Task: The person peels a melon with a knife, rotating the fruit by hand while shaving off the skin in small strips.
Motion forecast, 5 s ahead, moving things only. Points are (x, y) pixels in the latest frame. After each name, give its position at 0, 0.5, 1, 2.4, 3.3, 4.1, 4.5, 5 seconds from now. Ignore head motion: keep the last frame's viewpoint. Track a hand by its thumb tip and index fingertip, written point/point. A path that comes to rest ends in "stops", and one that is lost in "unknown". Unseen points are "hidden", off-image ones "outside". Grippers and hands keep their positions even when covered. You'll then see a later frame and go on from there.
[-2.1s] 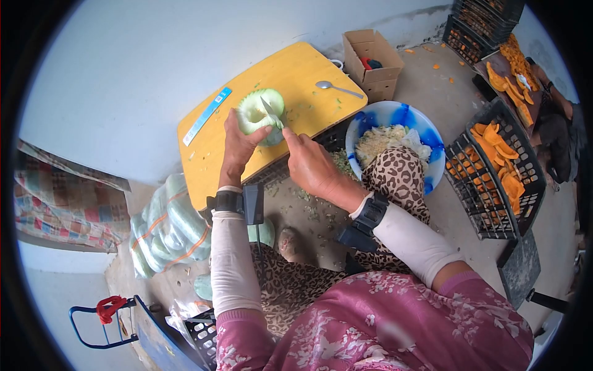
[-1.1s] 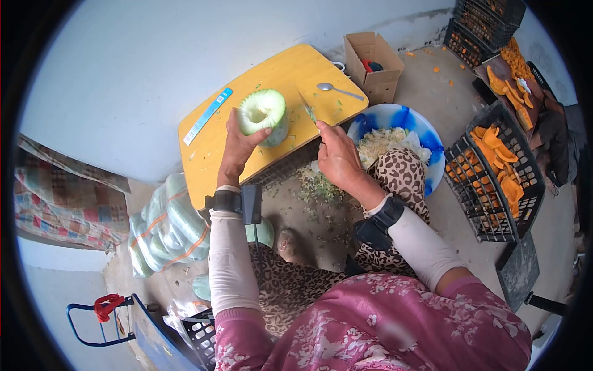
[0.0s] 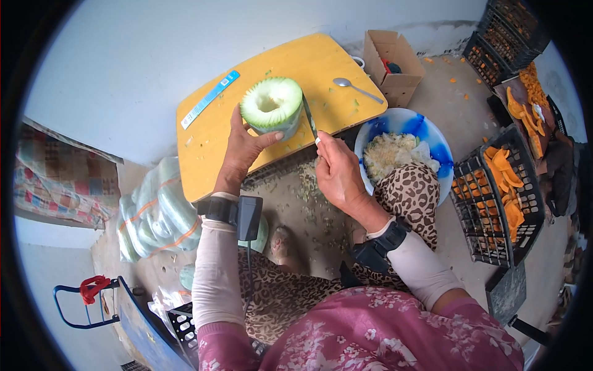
hollowed green melon: (273, 108) (273, 106) (256, 121) (244, 130) stops
small paring knife: (311, 123) (307, 123) (290, 145) (264, 143) (261, 138) (267, 162) (270, 143) (263, 142)
left hand: (284, 135)/(248, 103) (285, 129)/(250, 104) (264, 144)/(229, 119) (261, 147)/(220, 128) (262, 144)/(223, 124) (254, 142)/(226, 125) stops
right hand: (323, 158)/(321, 134) (315, 147)/(315, 129) (298, 170)/(295, 150) (294, 184)/(283, 156) (282, 179)/(277, 156) (297, 209)/(288, 179) (297, 181)/(288, 152) (288, 179)/(280, 150)

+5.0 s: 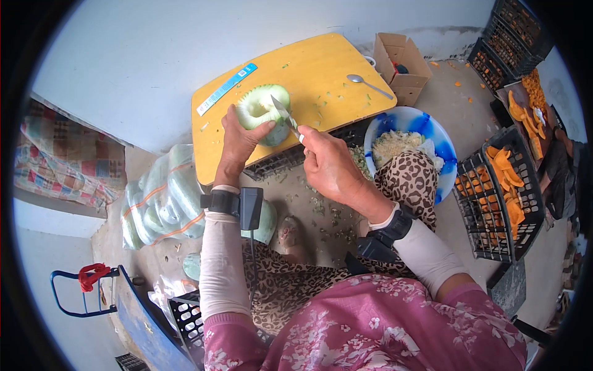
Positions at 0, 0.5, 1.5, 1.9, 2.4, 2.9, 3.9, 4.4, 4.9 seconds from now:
small paring knife: (288, 120) (290, 120) (283, 119) (296, 137) (297, 129) (296, 132) (293, 129) (300, 128) (293, 131)
right hand: (310, 155)/(303, 129) (313, 156)/(306, 130) (302, 160)/(298, 135) (315, 163)/(309, 143) (319, 159)/(312, 136) (320, 166)/(312, 142) (311, 157)/(303, 136) (320, 158)/(312, 139) (310, 159)/(305, 140)

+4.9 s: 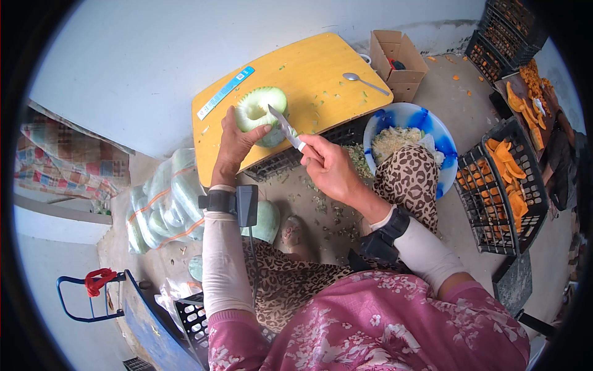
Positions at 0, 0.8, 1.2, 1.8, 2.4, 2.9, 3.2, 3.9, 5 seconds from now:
small paring knife: (289, 131) (314, 119) (285, 122) (285, 123) (277, 111) (281, 131) (289, 143) (288, 123) (286, 123)
right hand: (307, 157)/(302, 139) (331, 150)/(326, 128) (309, 158)/(302, 133) (307, 164)/(303, 135) (293, 145)/(289, 134) (301, 176)/(298, 157) (318, 184)/(309, 157) (312, 159)/(304, 131) (307, 156)/(302, 132)

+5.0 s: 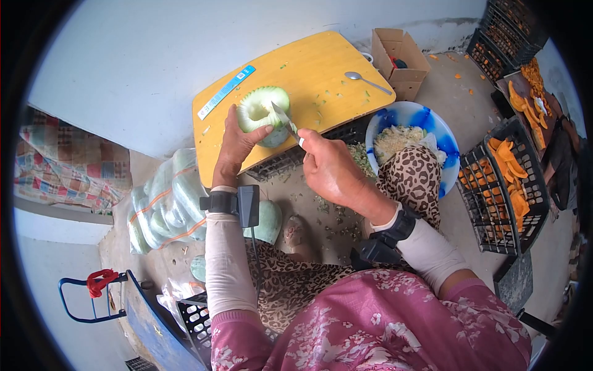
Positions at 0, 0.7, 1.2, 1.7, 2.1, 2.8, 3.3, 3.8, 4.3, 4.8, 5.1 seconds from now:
small paring knife: (288, 124) (281, 122) (306, 120) (287, 126) (287, 129) (287, 130) (279, 116) (280, 131) (292, 136) (284, 122) (286, 122)
right hand: (309, 158)/(304, 134) (297, 159)/(292, 134) (322, 151)/(318, 125) (310, 166)/(305, 138) (310, 169)/(304, 140) (307, 170)/(301, 146) (293, 154)/(292, 139) (299, 177)/(298, 156) (323, 174)/(312, 148) (306, 160)/(301, 135) (307, 161)/(302, 136)

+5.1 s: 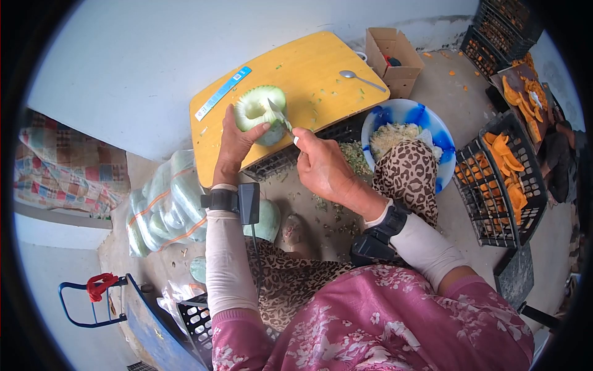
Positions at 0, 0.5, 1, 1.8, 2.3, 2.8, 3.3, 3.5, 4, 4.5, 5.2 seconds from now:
small paring knife: (283, 119) (276, 114) (280, 130) (287, 127) (285, 129) (279, 124) (272, 115) (275, 127) (290, 156) (283, 129) (284, 129)
left hand: (269, 125)/(236, 106) (272, 126)/(244, 104) (268, 127)/(245, 108) stops
right hand: (304, 156)/(299, 132) (295, 148)/(290, 127) (298, 167)/(291, 141) (310, 165)/(303, 139) (308, 168)/(301, 141) (299, 166)/(298, 154) (287, 152)/(286, 136) (290, 168)/(288, 148) (322, 188)/(311, 163) (309, 161)/(299, 138) unknown

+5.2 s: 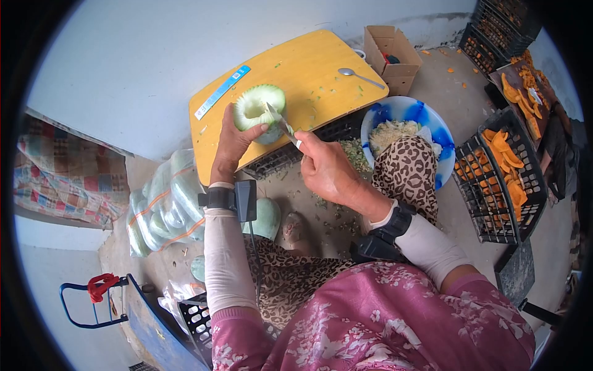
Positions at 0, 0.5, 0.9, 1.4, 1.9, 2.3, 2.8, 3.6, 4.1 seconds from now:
small paring knife: (283, 126) (283, 127) (272, 111) (284, 138) (288, 124) (287, 127) (286, 130) (271, 113) (281, 138)
left hand: (269, 123)/(248, 107) (269, 124)/(246, 107) (269, 123)/(249, 107) (271, 127)/(241, 102) (268, 126)/(234, 103) (269, 124)/(250, 107) (270, 124)/(251, 107) (272, 125)/(250, 106) (271, 129)/(245, 106)

